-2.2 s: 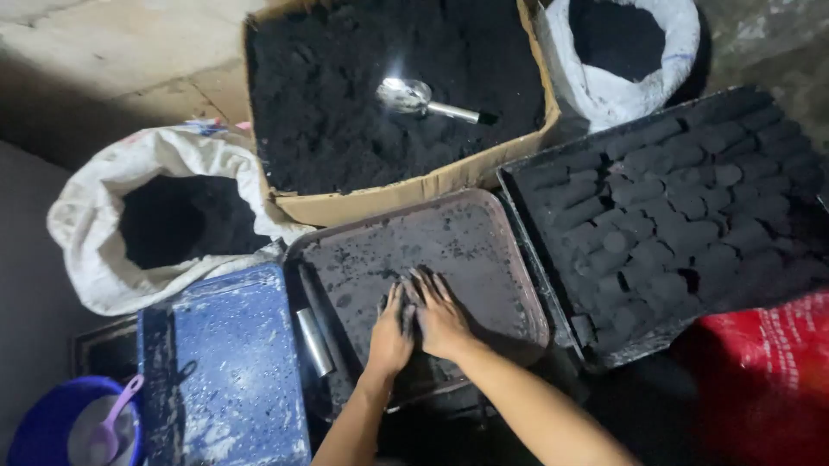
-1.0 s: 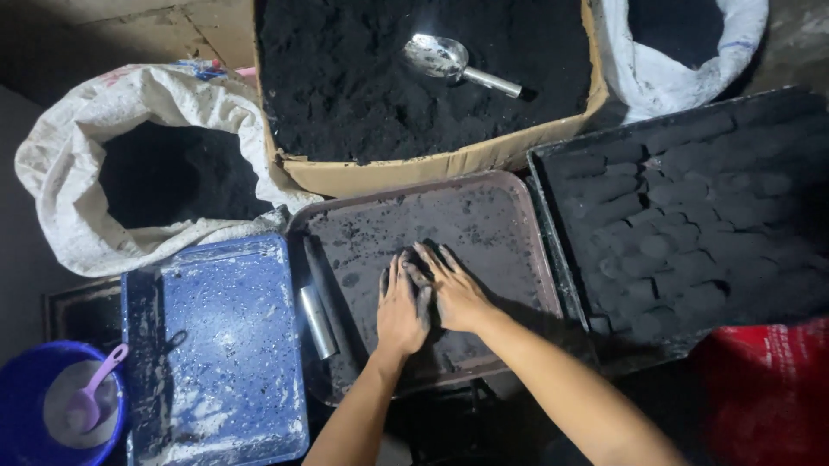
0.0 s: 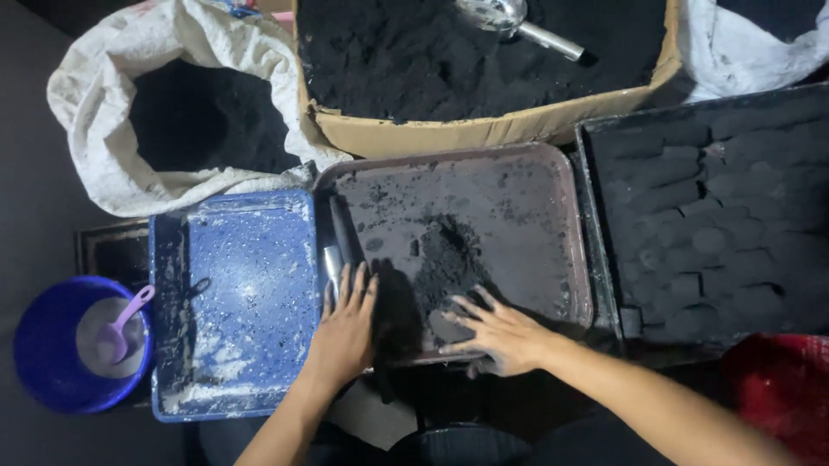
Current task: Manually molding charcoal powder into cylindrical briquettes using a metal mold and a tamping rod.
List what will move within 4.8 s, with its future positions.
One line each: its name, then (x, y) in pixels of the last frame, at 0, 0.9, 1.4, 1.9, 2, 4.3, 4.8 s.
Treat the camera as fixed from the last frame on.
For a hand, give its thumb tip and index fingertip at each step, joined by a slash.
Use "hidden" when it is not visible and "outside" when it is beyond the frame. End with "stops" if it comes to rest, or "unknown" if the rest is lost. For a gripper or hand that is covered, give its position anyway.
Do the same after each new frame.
dark tamping rod: (345, 246) (344, 266) (338, 265) (329, 254) (329, 252) hidden hidden
small pile of charcoal powder: (447, 263) (447, 263) (447, 263) (447, 263) (447, 263) (447, 263) (447, 237)
left hand: (374, 339)/(374, 279) (366, 341)/(348, 329) (364, 338)/(356, 337) (339, 329)/(333, 329) (339, 329)/(332, 324) unknown
right hand: (470, 376)/(449, 352) (401, 332)/(404, 279) (414, 364)/(379, 344) (397, 324)/(374, 290) (378, 298)/(379, 260) (360, 205)/(382, 179) (385, 210)/(400, 171)

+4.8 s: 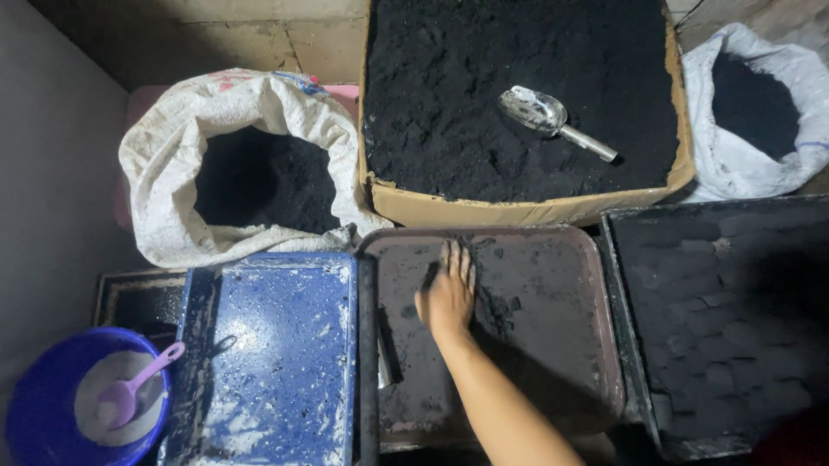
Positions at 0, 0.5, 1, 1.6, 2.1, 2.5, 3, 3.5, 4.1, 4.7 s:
dark tamping rod: hidden (398, 337) (402, 306) (415, 316) stops
small pile of charcoal powder: (487, 311) (486, 322) (486, 322) (489, 316) (509, 317) (503, 321) (509, 332) (487, 323) (487, 315) (485, 322)
right hand: (430, 280)/(447, 244) (485, 245)/(473, 238) (509, 286)/(496, 269) (526, 308)/(524, 314) (540, 318)/(535, 318) (524, 299)/(516, 311) (497, 381)/(522, 298) (492, 316)/(490, 288) (473, 355)/(500, 289) (484, 313)/(487, 291)

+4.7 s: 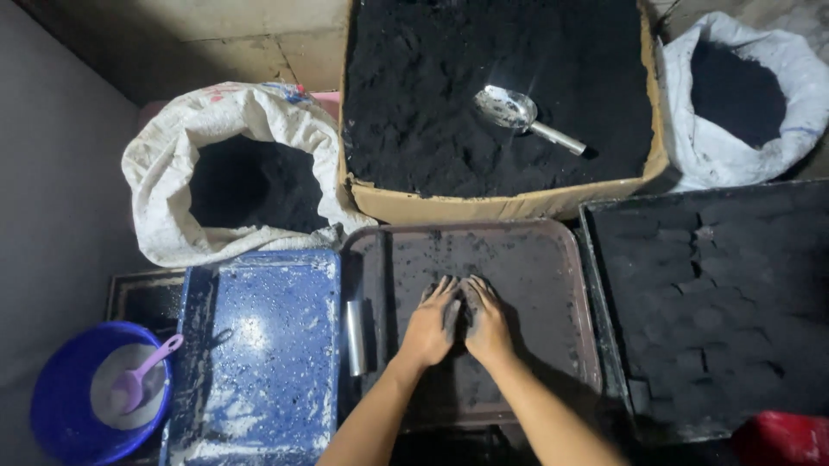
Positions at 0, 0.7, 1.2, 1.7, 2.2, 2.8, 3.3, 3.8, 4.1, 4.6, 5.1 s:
small pile of charcoal powder: (460, 315) (467, 329) (464, 328) (468, 319) (480, 319) (478, 316) (490, 313) (486, 313) (487, 316) (483, 320) (473, 327)
left hand: (461, 300)/(466, 287) (467, 361)/(462, 298) (459, 352)/(458, 296) (476, 346)/(458, 287) (463, 311)/(434, 279) (477, 341)/(454, 292) (491, 316)/(472, 277) (486, 312)/(471, 277) (483, 311)/(470, 279) (477, 309)/(477, 284) (474, 313)/(480, 293)
right hand: (460, 306)/(462, 285) (471, 337)/(464, 296) (484, 337)/(470, 299) (461, 297)/(451, 272) (540, 327)/(561, 306) (543, 327)/(552, 304) (533, 278)/(547, 252) (525, 363)/(553, 344) (544, 338)/(560, 313) (478, 355)/(494, 329) (463, 347)/(486, 303)

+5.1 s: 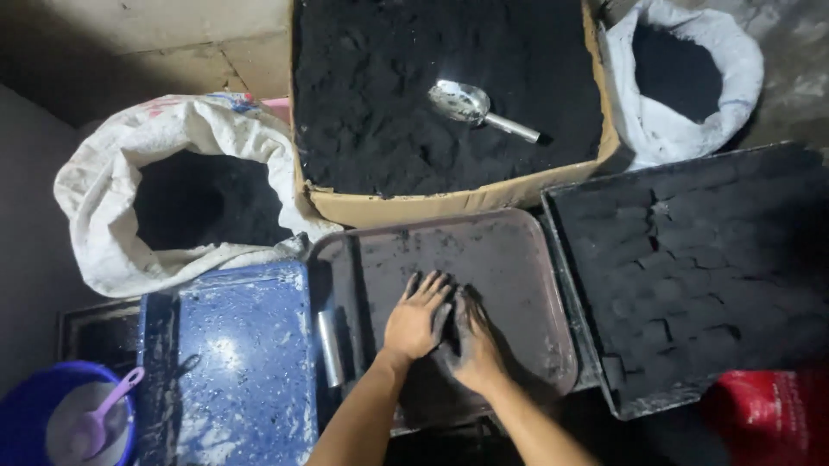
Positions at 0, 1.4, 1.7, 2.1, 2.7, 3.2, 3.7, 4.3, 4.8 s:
metal cylindrical mold: (330, 348) (332, 334) (463, 292) (487, 315) (513, 309) (523, 312) (513, 319) (491, 316) (506, 316)
small pile of charcoal powder: (448, 321) (436, 320) (452, 342) (453, 331) (453, 328) (456, 327) (456, 325) (454, 322) (449, 322)
left hand: (448, 307)/(452, 286) (457, 358)/(442, 326) (457, 370)/(453, 311) (469, 353)/(446, 306) (464, 357)/(445, 305) (468, 354)/(447, 306) stops
right hand: (441, 342)/(459, 296) (337, 320)/(333, 309) (479, 294)/(485, 290) (489, 325)/(495, 326) (545, 313)/(549, 312) (553, 308)/(544, 313) (539, 316)/(549, 302) (506, 344)/(503, 320) (495, 326)/(500, 337)

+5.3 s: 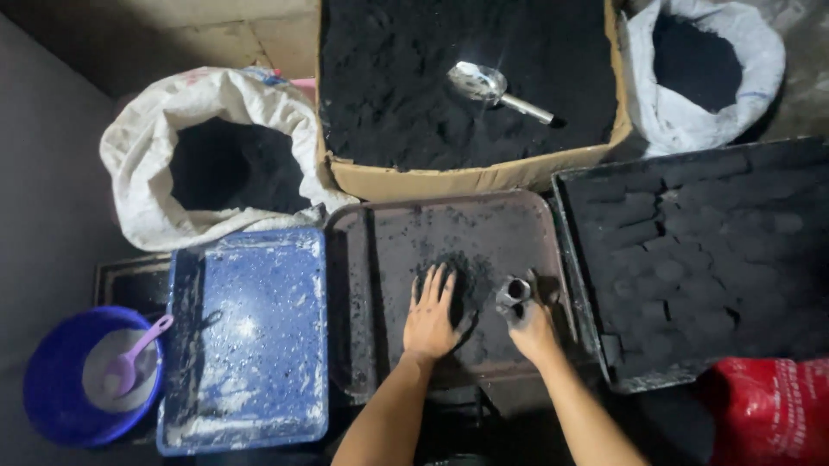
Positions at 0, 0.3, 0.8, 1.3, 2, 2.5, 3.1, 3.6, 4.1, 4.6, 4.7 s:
metal cylindrical mold: (514, 293) (539, 289) (539, 283) (512, 277) (511, 279) (497, 273) (505, 286) (507, 285) (510, 285) (503, 282) (492, 274)
small pile of charcoal powder: (457, 290) (458, 289) (458, 288) (457, 291) (462, 319) stops
left hand: (465, 326)/(452, 274) (468, 322)/(453, 274) (460, 314)/(450, 280) (451, 285)/(453, 261) (448, 277)/(449, 276) (484, 274)/(482, 281) (494, 271)/(498, 270) (497, 277)/(501, 273) (507, 279)/(506, 276) (501, 281)/(513, 266) (474, 282)/(495, 254)
right hand: (506, 302)/(511, 307) (520, 283)/(529, 285) (516, 286)/(534, 289) (494, 283)/(508, 281) (506, 287)/(507, 286) (507, 302)/(509, 287) (509, 305)/(501, 300) (506, 307)/(498, 288) (508, 310)/(499, 298) (501, 302)/(494, 298) (503, 291)/(502, 287)

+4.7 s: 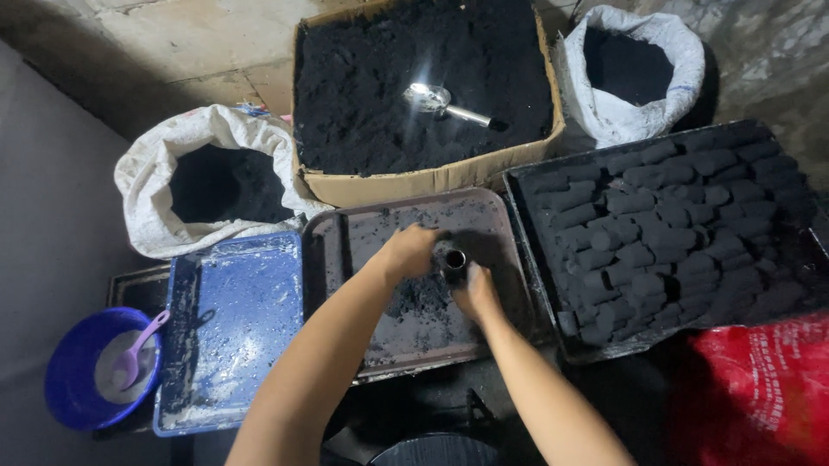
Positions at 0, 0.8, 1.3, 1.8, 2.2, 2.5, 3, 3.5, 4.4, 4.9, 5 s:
small pile of charcoal powder: (418, 296) (419, 285) (421, 302) (421, 302) (421, 302) (416, 291) (423, 278) (422, 277) (428, 302) hidden hidden
left hand: (424, 260)/(444, 236) (410, 283)/(410, 276) (439, 255)/(448, 249) (445, 251)/(450, 249) (446, 261)/(448, 254) (429, 312)/(382, 273) (418, 298)/(420, 272) (419, 267)/(424, 264) (452, 259)/(458, 254) (457, 273)/(477, 274) (460, 275)/(479, 276)
right hand: (465, 277)/(465, 274) (450, 271)/(456, 276) (458, 273)/(456, 275) (461, 280)/(453, 272) (462, 281)/(455, 281) (450, 271)/(456, 277) (453, 272)/(456, 274) (457, 277)/(455, 276) (459, 284)/(453, 282) (452, 273)/(451, 273) (453, 272)/(452, 272)

